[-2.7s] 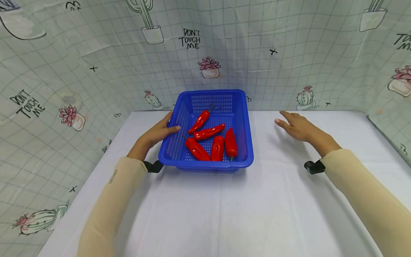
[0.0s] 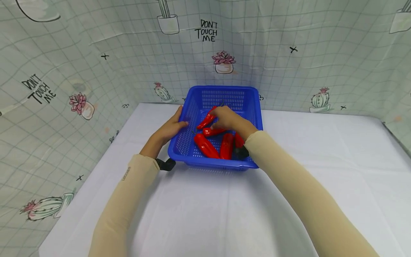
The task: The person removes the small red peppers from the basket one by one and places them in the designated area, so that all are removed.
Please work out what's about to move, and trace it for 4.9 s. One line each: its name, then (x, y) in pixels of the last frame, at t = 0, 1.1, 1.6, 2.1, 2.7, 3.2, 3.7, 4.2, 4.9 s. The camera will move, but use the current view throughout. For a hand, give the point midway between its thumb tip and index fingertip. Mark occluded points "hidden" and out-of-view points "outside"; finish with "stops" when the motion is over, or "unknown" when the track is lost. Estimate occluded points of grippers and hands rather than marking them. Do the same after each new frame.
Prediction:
red pepper: (213, 131) (209, 132) (208, 129) (207, 126) (210, 121) (219, 117) (225, 110) (235, 103) (259, 95)
right hand: (213, 121) (216, 135) (213, 132) (211, 128) (207, 119) (214, 109) (220, 101) (232, 91) (259, 83)

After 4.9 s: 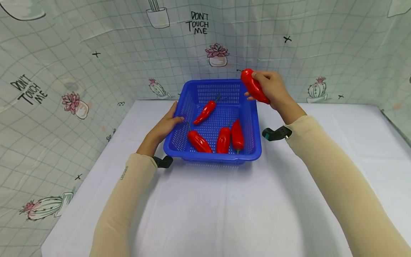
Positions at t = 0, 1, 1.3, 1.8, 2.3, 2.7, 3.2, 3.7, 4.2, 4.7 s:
red pepper: (254, 87) (273, 110) (269, 116) (266, 121) stops
right hand: (253, 75) (276, 100) (271, 106) (268, 112) (274, 114) (290, 103) (296, 90) (276, 74) (253, 74) (225, 88)

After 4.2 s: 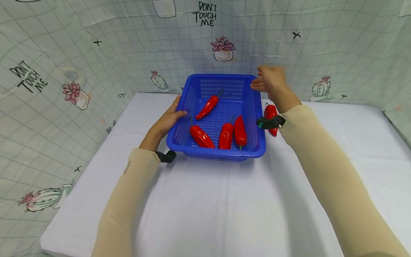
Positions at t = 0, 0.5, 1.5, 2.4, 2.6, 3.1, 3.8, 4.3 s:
red pepper: (208, 107) (208, 107) (206, 109) (210, 114) (212, 114) (212, 102) (221, 93) (231, 83)
right hand: (259, 70) (230, 83) (210, 99) (205, 103) (207, 103) (207, 95) (216, 86) (227, 77)

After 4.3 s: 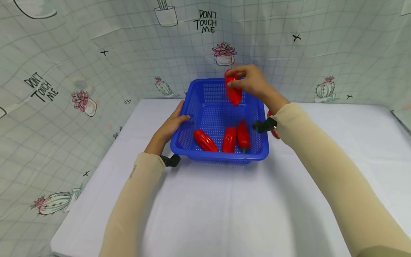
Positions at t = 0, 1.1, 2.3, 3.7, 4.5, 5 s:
red pepper: (233, 87) (261, 88) (300, 114) (292, 123) (287, 119) (287, 119)
right hand: (229, 81) (256, 79) (296, 105) (290, 112) (300, 108) (291, 85)

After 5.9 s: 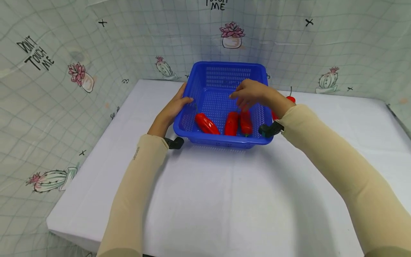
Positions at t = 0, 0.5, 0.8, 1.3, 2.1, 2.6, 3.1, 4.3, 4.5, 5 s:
red pepper: (207, 125) (207, 125) (207, 125) (207, 125) (211, 118) (223, 97) (244, 87) (291, 89) (297, 93) (311, 101)
right hand: (232, 98) (214, 108) (210, 112) (204, 120) (205, 108) (217, 87) (238, 76) (283, 80) (291, 82) (307, 90)

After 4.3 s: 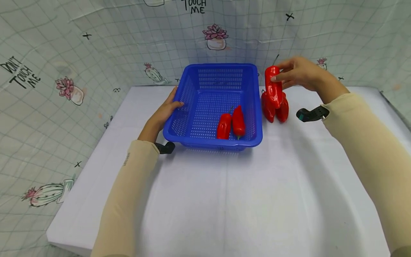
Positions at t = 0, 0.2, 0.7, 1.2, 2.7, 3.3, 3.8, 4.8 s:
red pepper: (274, 86) (281, 89) (298, 96) (296, 103) (290, 104) stops
right hand: (271, 76) (278, 78) (297, 85) (297, 94) (298, 68) (260, 67) (227, 96) (215, 123)

